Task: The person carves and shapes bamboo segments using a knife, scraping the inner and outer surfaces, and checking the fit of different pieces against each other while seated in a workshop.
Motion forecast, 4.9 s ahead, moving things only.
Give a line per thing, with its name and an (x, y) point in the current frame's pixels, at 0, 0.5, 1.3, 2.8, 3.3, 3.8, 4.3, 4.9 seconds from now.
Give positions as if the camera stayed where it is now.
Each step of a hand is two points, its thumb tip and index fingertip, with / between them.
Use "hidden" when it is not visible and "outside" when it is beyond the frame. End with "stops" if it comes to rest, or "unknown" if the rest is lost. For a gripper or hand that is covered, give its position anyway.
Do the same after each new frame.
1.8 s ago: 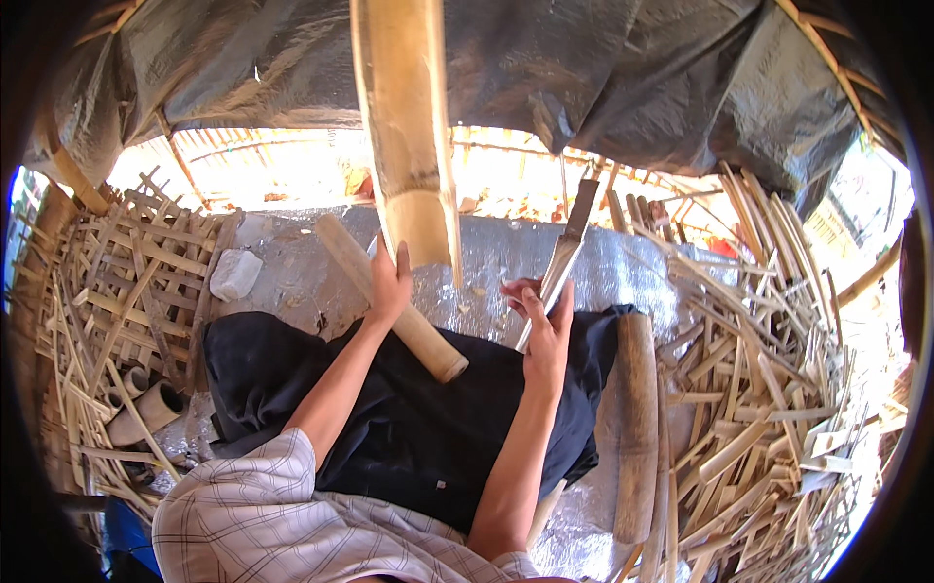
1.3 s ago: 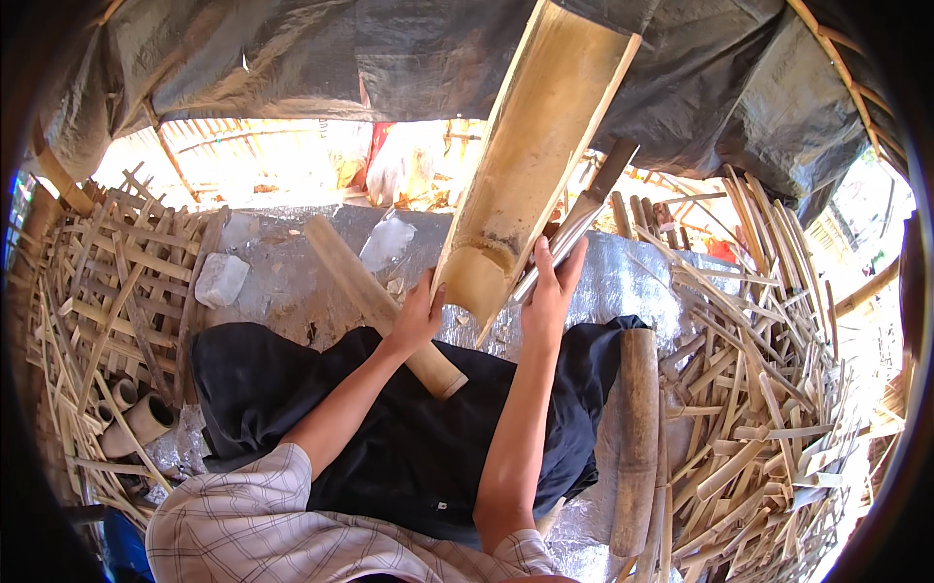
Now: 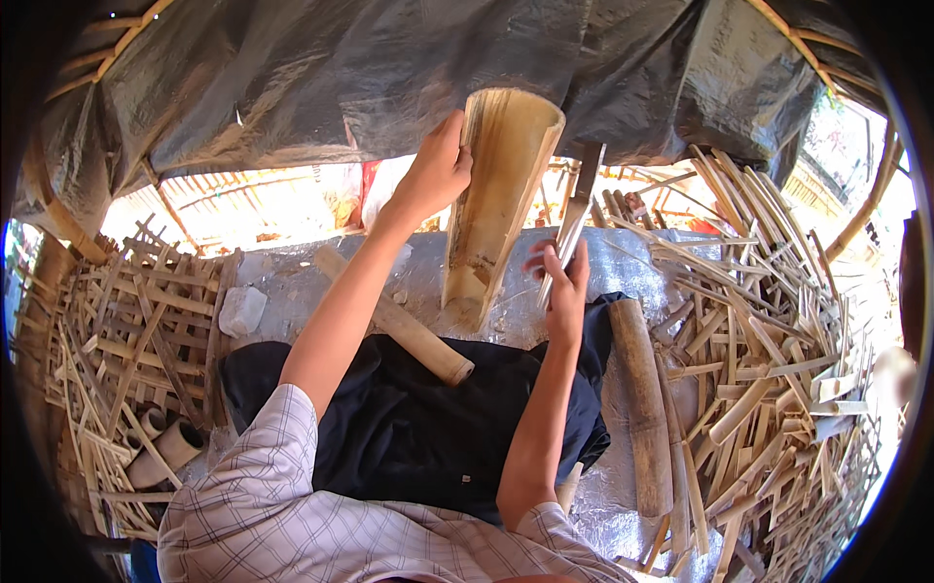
split bamboo half-section: (496, 197) (504, 210) (477, 237) (480, 232) (446, 235) (417, 256) (437, 245) (474, 248)
metal-handled knife: (575, 219) (593, 219) (509, 173) (505, 164) (478, 192) (376, 184) (354, 158) (459, 143)
left hand: (470, 151)/(467, 123) (480, 151)/(469, 143) (460, 177)/(445, 170) (461, 164)/(448, 162) (442, 167)/(453, 200) (385, 206)/(387, 222) (348, 190)/(336, 171) (398, 183)/(394, 162)
right hand: (549, 249)/(554, 235) (589, 279)/(562, 271) (491, 246)/(518, 244) (509, 224)/(545, 219) (462, 184)/(470, 202) (377, 232)/(372, 229) (588, 380)/(589, 375) (420, 362)/(424, 338)

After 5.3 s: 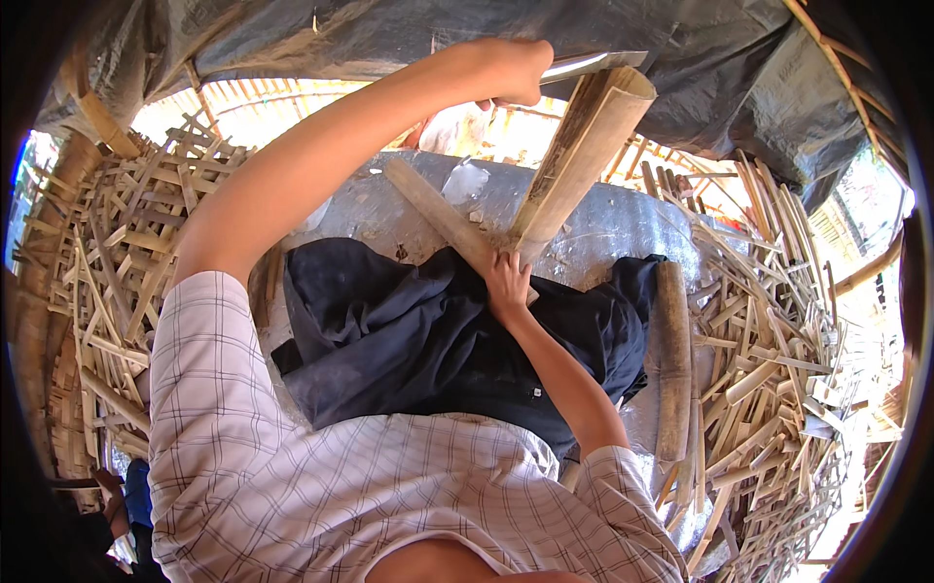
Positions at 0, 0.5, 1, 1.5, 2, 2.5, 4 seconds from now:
split bamboo half-section: (581, 153) (561, 147) (559, 142) (563, 150) (585, 169) stops
metal-handled knife: (575, 66) (540, 51) (540, 45) (541, 39) (576, 74) (575, 73) (571, 79)
pale bamboo tube mallet: (455, 227) (469, 239) (540, 295) hidden (690, 94) (797, 99) (713, 144)
left hand: (515, 92)/(515, 78) (481, 82)/(481, 69) (485, 74)/(490, 58) (488, 61)/(485, 52) (520, 87)/(525, 71) (512, 83)/(520, 68) (503, 87)/(510, 70)
right hand: (496, 276)/(497, 251) (500, 297)/(518, 264) (647, 365)/(661, 310) (852, 313)/(887, 295) (740, 186)/(753, 152) (817, 177)/(834, 115) (729, 225)/(741, 187)

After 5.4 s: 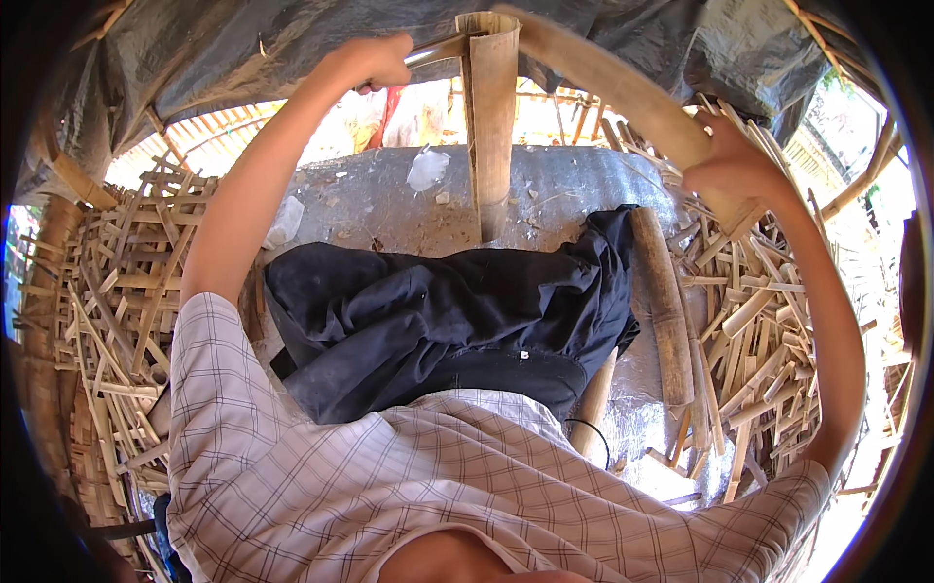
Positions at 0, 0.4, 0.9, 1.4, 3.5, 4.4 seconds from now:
split bamboo half-section: (490, 120) (498, 120) (498, 124) (477, 127) (475, 124) (458, 122)
metal-handled knife: (435, 52) (444, 51) (446, 66) (418, 66) (422, 97) (413, 111)
pale bamboo tube mallet: (639, 102) (740, 81) (632, 110) (747, 116) (739, 143) (777, 152)
left hand: (386, 76)/(391, 60) (393, 77)/(399, 62) (407, 85)/(409, 70) (389, 76)/(404, 55) (402, 113)/(418, 99) (398, 124)/(411, 115)
right hand: (695, 179)/(692, 120) (703, 47)/(735, 7) (650, 173)/(651, 130) (727, 58)/(757, 19) (737, 78)/(767, 57) (763, 108)/(779, 95)

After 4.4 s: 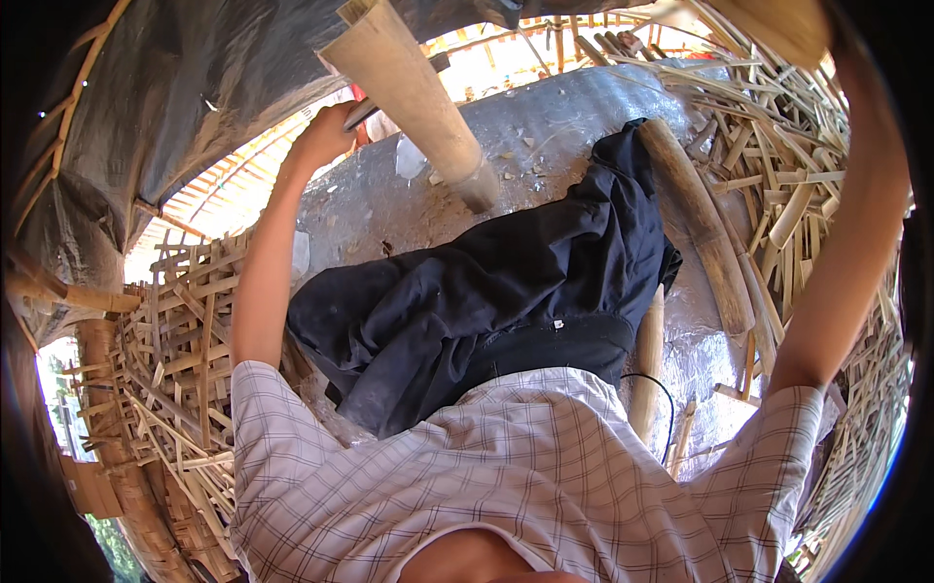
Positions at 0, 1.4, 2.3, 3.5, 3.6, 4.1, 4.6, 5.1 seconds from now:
split bamboo half-section: (413, 102) (425, 104) (430, 108) (423, 105) (424, 104) (391, 119) (495, 85) (471, 85)
metal-handled knife: (362, 111) (383, 126) (399, 139) (407, 153) (405, 150) (392, 170) (446, 148) (437, 173)
pale bamboo tube mallet: (773, 26) (524, 130) (533, 144) (548, 155) (561, 148) (654, 18) (563, 196) (580, 176)
left hand: (352, 130)/(363, 115) (356, 143)/(369, 126) (375, 157)/(384, 139) (385, 167)/(393, 150) (384, 170)/(392, 152) (380, 186)/(384, 166) (423, 174)/(423, 158) (447, 193)/(441, 193)
right hand: outside (553, 201)/(569, 155) (554, 215)/(574, 166) (569, 210)/(566, 188) (574, 173)/(567, 184) outside (563, 232)/(568, 224) (584, 206)/(574, 217)

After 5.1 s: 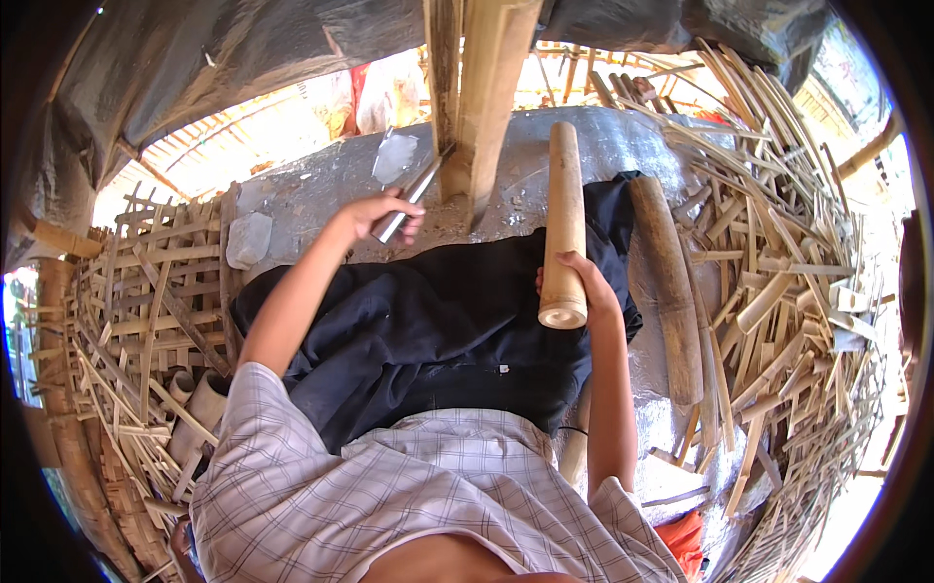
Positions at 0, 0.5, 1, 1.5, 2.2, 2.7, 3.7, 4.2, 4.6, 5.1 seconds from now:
split bamboo half-section: (474, 102) (557, 136) (558, 128) (464, 78) (505, 70) (508, 71) (469, 74) (425, 105) (425, 129) (382, 151)
metal-handled knife: (417, 187) (429, 176) (443, 187) (423, 186) (440, 206) (435, 208) (425, 222) (403, 198) (389, 195) (373, 199)
pale bamboo tube mallet: (563, 222) (574, 246) (578, 242) (621, 189) (442, 175) (445, 175) (440, 205) (490, 137) (482, 182) (466, 198)
left hand: (423, 211)/(417, 208) (446, 213)/(439, 213) (459, 227)/(452, 225) (439, 207)/(431, 210) (458, 238)/(441, 240) (453, 235)/(441, 238) (446, 237)/(431, 245) (393, 229)/(393, 215) (373, 209)/(380, 203) (357, 206)/(377, 191)
right hand: (560, 255)/(547, 261) (579, 256)/(564, 265) (583, 255)/(569, 264) (585, 286)/(592, 258) (517, 264)/(526, 205) (514, 263)/(528, 210) (490, 298)/(509, 248) (497, 304)/(528, 270) (471, 278)/(496, 253) (463, 294)/(492, 267)

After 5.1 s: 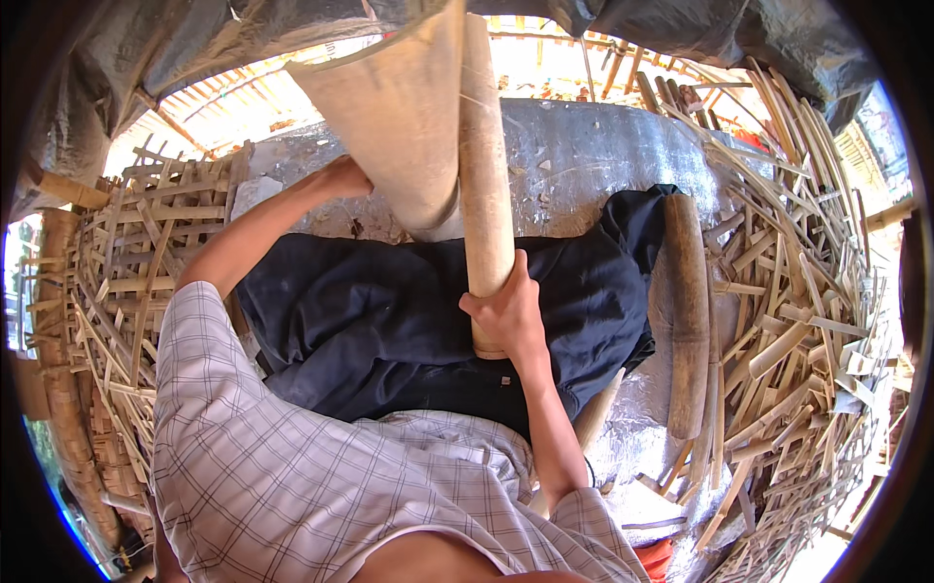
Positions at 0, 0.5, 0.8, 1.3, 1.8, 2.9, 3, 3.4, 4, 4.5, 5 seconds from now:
split bamboo half-section: (401, 124) (398, 113) (429, 112) (390, 110) (346, 112) (333, 127) (350, 128) (383, 126) (363, 138) (440, 130) (382, 123)
metal-handled knife: (386, 175) (369, 178) (381, 172) (356, 167) (325, 168) (322, 168) (330, 162) (348, 150) (335, 159) (379, 170) (359, 189)
pale bamboo tube mallet: (486, 189) (518, 181) (549, 188) (546, 189) (531, 194) (611, 142) (568, 130) (488, 228) (579, 155) (528, 198) (584, 210)
left hand: (369, 180)/(391, 166) (353, 189)/(374, 172) (356, 181)/(372, 167) (333, 181)/(348, 162) (307, 183)/(317, 164) (310, 171)/(316, 156) (313, 170)/(319, 157) (327, 162)/(332, 152) (314, 168)/(325, 152) (344, 185)/(350, 172) (342, 201)/(351, 184)
right hand: (470, 293)/(505, 267) (492, 290)/(499, 255) (482, 285)/(493, 250) (464, 272)/(486, 247) (463, 276)/(478, 257) (494, 227)/(558, 148) (453, 216)/(522, 152) (482, 285)/(489, 274) (490, 200)/(573, 160) (505, 253)/(519, 235) (544, 266)/(563, 226)

